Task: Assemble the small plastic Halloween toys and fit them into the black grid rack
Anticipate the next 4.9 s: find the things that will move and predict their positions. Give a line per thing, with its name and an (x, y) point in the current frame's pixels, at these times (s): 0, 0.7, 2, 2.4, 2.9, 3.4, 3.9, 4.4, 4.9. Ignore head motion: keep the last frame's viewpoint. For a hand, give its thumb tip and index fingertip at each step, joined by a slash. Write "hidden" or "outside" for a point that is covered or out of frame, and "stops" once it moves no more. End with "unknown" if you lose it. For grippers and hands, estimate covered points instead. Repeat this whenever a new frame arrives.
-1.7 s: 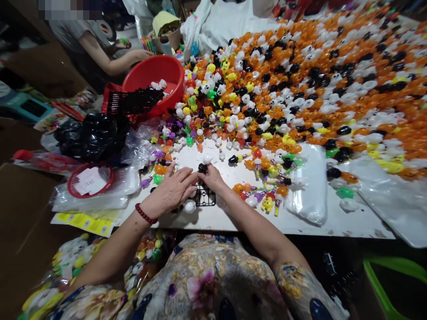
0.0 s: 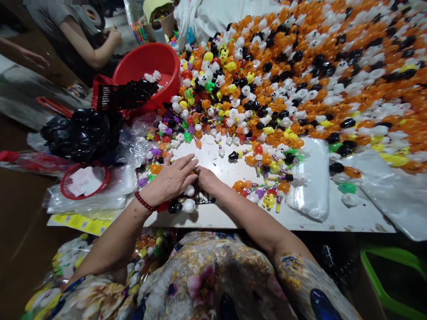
black grid rack: (197, 193) (197, 193) (186, 189) (188, 190) (185, 185) stops
red toy light stick: hidden hidden (240, 184) (240, 184) (240, 184) (238, 184) (238, 197) (237, 213) (237, 214)
left hand: (193, 175)/(198, 165) (187, 176)/(190, 164) (204, 219)/(205, 204) (203, 218)/(204, 204) (200, 213)/(201, 200) (238, 207)/(236, 193) (233, 203)/(231, 203) (235, 214)/(230, 214) (232, 214)/(229, 213)
right hand: (191, 177)/(188, 176) (208, 174)/(203, 170) (202, 200)/(199, 200) (220, 197)/(214, 190) (257, 204)/(248, 194) (237, 184)/(234, 183) (236, 207)/(226, 198) (237, 218)/(232, 211) (237, 222)/(234, 210)

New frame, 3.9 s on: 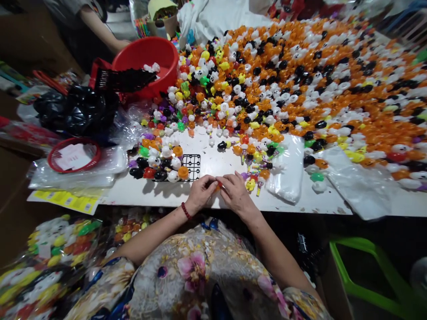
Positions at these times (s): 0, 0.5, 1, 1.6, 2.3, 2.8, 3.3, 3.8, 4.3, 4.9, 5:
orange pumpkin head shell: (219, 184) (218, 183) (219, 183) (218, 184) (218, 188) (219, 192) (220, 197) hidden hidden (216, 196) (217, 197)
red toy light stick: (224, 180) (222, 192) (222, 193) (232, 176) (229, 191) (225, 196) (225, 199) stops
left hand: (218, 182)/(217, 183) (219, 191)/(215, 193) (216, 192)/(214, 192) (219, 187)/(216, 182) (220, 187)/(219, 185) (221, 191)/(220, 191) (223, 194)/(220, 198) (223, 197)/(222, 202) (225, 194)/(218, 200) (220, 185)/(218, 193) (222, 186)/(219, 194)
right hand: (221, 187)/(213, 179) (221, 195)/(218, 190) (221, 200)/(219, 190) (236, 181)/(232, 173) (227, 194)/(223, 186) (228, 200)/(221, 194) (230, 203)/(221, 196) (228, 206)/(219, 198) stops

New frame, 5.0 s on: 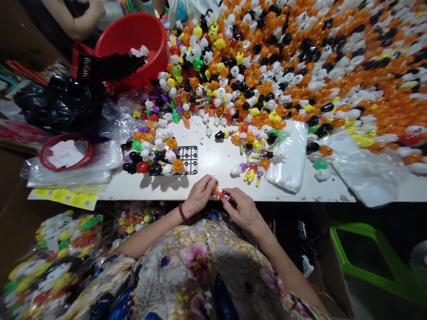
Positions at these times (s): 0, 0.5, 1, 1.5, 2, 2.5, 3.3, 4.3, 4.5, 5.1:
orange pumpkin head shell: (215, 189) (215, 192) (214, 185) (213, 179) (207, 177) (204, 166) (183, 152) (183, 157) (183, 158) hidden
red toy light stick: (222, 195) (220, 193) (219, 189) (218, 185) (214, 185) hidden hidden hidden hidden hidden
left hand: (219, 179)/(217, 186) (216, 178)/(216, 189) (216, 181)/(213, 191) (211, 178)/(208, 174) (205, 182)/(207, 170) (171, 183)/(180, 172) (175, 171)/(185, 159) (182, 164)/(189, 151) (181, 162)/(187, 152) (187, 163)/(191, 155)
right hand: (224, 198)/(217, 192) (222, 196)/(218, 191) (217, 197)/(214, 197) (220, 191)/(215, 183) (218, 189)/(213, 188) (199, 170)/(200, 170) (184, 161)/(180, 159) (183, 164)/(182, 164) (184, 165)/(181, 164) (253, 167)/(249, 165)

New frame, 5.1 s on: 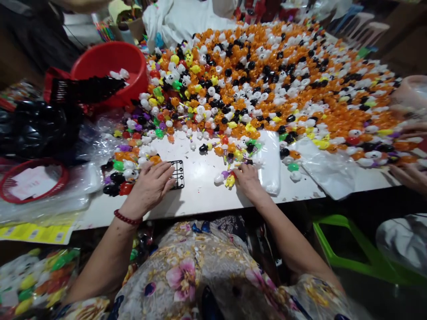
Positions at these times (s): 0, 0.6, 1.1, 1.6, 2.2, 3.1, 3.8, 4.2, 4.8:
yellow Halloween toy: (230, 180) (178, 157) (167, 157) (168, 158) hidden hidden (172, 162) stops
white toy with purple stem: (219, 179) (219, 179) (219, 179) (219, 179) (207, 167) (168, 152) hidden hidden hidden
orange pumpkin toy: (246, 170) (246, 170) (246, 170) (246, 170) (246, 170) (246, 170) (246, 171) (225, 176) (196, 187)
left hand: (173, 178)/(177, 170) (168, 180)/(173, 169) (169, 180)/(175, 170) (170, 177)/(172, 163) (168, 166)/(170, 155) (166, 166)/(172, 155) (193, 198)/(190, 182) (188, 203)/(187, 188) (184, 203)/(187, 191)
right hand: (237, 175)/(233, 173) (178, 169)/(178, 168) (173, 169)/(169, 166) (168, 173)/(165, 168) (219, 172)/(216, 174) (171, 165)/(166, 161) (237, 183)/(244, 181) (230, 189)/(229, 189) (193, 192)/(196, 192)

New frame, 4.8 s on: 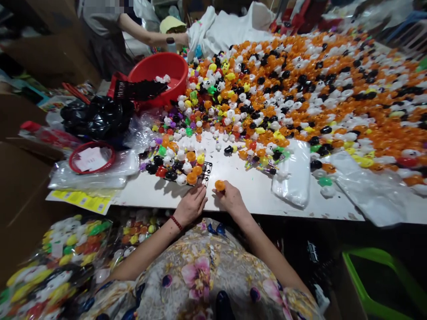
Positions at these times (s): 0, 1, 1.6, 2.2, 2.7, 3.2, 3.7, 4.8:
orange pumpkin toy: (220, 185) (208, 178) (198, 184) hidden hidden hidden hidden hidden
orange pumpkin toy with dark stem: hidden hidden hidden (248, 159) (215, 168) (216, 172) (205, 167) hidden
left hand: (205, 199)/(209, 188) (203, 197)/(207, 190) (203, 197)/(207, 189) (204, 187)/(214, 178) (204, 185)/(208, 171) (203, 187)/(209, 173) (203, 187)/(209, 172) (216, 181)/(222, 167)
right hand: (215, 190)/(217, 190) (205, 187)/(203, 186) (206, 188)/(206, 184) (247, 166)/(251, 158) (223, 179)/(218, 175) (212, 179)/(212, 177) (208, 178)/(203, 176) (237, 167)/(242, 164)

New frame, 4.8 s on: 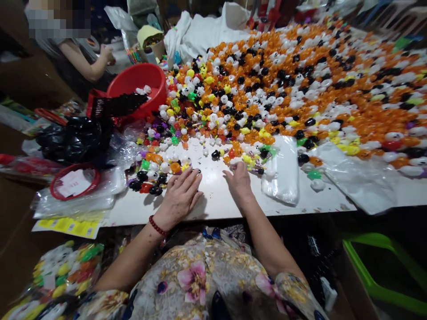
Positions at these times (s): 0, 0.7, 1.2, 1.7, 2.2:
red Halloween toy: (228, 160) (212, 163) (200, 166) (193, 167) hidden
left hand: (200, 191)/(205, 176) (196, 188)/(200, 176) (194, 186)/(201, 176) (198, 182)/(201, 167) (199, 178)/(199, 173)
right hand: (224, 171)/(229, 167) (207, 177)/(211, 178) (196, 178)/(195, 174) (191, 182)/(189, 179) (243, 165)/(238, 167)

